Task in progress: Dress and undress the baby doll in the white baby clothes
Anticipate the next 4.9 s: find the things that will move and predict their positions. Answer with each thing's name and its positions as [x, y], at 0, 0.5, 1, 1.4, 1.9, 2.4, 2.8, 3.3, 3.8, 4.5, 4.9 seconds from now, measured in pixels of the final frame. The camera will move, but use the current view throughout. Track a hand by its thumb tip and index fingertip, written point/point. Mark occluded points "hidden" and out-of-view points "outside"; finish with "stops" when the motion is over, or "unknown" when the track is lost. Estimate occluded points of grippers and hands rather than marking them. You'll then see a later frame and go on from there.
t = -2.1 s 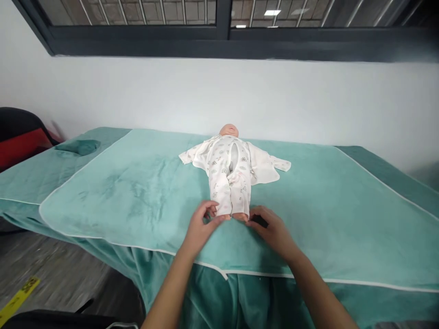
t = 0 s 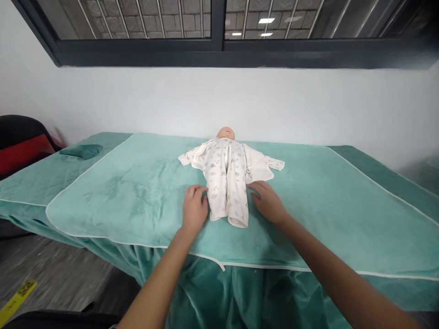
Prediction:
white patterned baby shirt: [226, 149] [226, 149] [226, 149] [226, 149] [226, 149] [225, 152] [228, 155] [224, 166] [226, 163] [226, 166] [225, 172]
white patterned baby pants: [227, 187] [229, 186] [235, 185] [232, 187] [230, 191] [230, 192] [231, 208] stops
left hand: [204, 199]/[209, 192] [214, 176]/[215, 177] unknown
right hand: [254, 194]/[247, 189] [246, 184]/[245, 185] [249, 181]/[251, 185] [250, 181]/[251, 186] [249, 183]/[256, 190] [249, 182]/[255, 189] [253, 177]/[256, 185] [263, 172]/[270, 168] [256, 152]/[255, 151] [235, 145]/[237, 151] [227, 140]/[231, 145]

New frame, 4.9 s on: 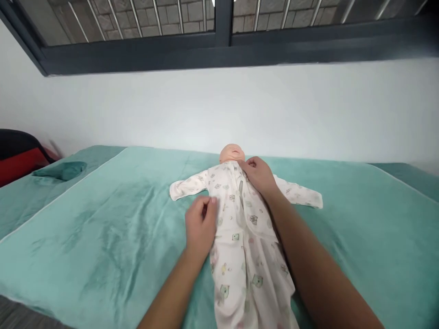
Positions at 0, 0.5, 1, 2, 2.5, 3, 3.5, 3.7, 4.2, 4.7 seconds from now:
white patterned baby shirt: [235, 199] [238, 189] stops
left hand: [214, 197]/[215, 209] [234, 155]/[235, 160] [237, 156]/[238, 162] [236, 156]/[237, 158] [232, 163]/[236, 158] [231, 163]/[236, 163] [232, 156]/[230, 162] [237, 164]/[236, 171] stops
right hand: [239, 162]/[245, 168] [245, 155]/[244, 161] [243, 156]/[241, 159] [235, 164]/[230, 166] [236, 163]/[236, 162] [241, 165]/[237, 166] [241, 161]/[244, 166] [235, 169]/[247, 178] [238, 166]/[241, 169] [239, 165]/[239, 168]

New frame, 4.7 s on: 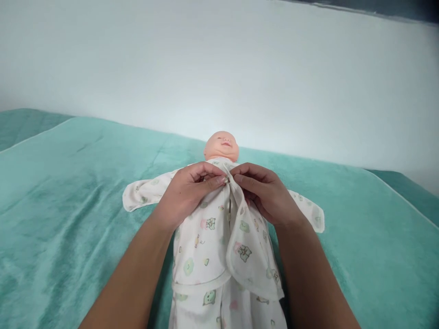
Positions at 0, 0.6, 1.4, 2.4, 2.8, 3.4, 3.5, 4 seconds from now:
left hand: [228, 178]/[226, 181] [223, 182]/[215, 175] [231, 222]/[234, 222] [235, 220]/[236, 219] [236, 219]/[237, 217] [232, 220]/[232, 212] [229, 220]/[229, 210] [236, 211]/[233, 208]
right hand: [234, 178]/[232, 180] [227, 188]/[231, 180] [236, 222]/[255, 235] [242, 220]/[242, 225] [241, 221]/[242, 223] [232, 230]/[243, 218] [232, 230]/[244, 217] [238, 221]/[240, 222]

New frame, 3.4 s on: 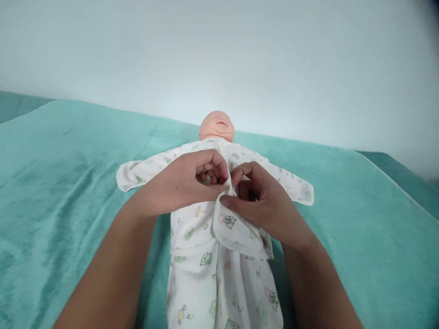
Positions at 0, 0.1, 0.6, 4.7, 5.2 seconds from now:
white patterned baby shirt: [219, 194] [220, 194] [220, 195] [224, 206] [224, 206]
white patterned baby pants: [223, 291] [223, 291] [223, 291] [223, 291] [228, 280]
left hand: [224, 189]/[223, 183] [221, 189]/[220, 180] [228, 180]/[225, 178] unknown
right hand: [224, 199]/[235, 188] [223, 199]/[236, 188] [230, 188]/[232, 192] outside outside

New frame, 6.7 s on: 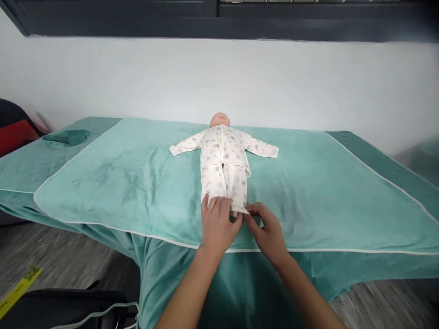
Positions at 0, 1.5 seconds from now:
white patterned baby pants: [224, 187] [228, 200]
left hand: [238, 211]/[235, 203] [173, 154]/[175, 151]
right hand: [247, 215]/[244, 216] [274, 153]/[274, 151]

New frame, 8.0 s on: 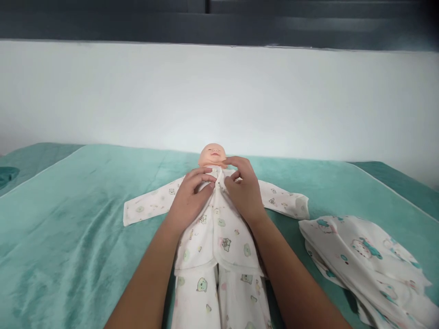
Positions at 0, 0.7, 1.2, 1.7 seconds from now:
left hand: [212, 184]/[218, 184] [215, 189]/[219, 188] [218, 224]/[222, 216] [224, 222]/[218, 218]
right hand: [229, 178]/[224, 167] [222, 185]/[223, 190] [228, 220]/[229, 220] [227, 220]/[229, 220]

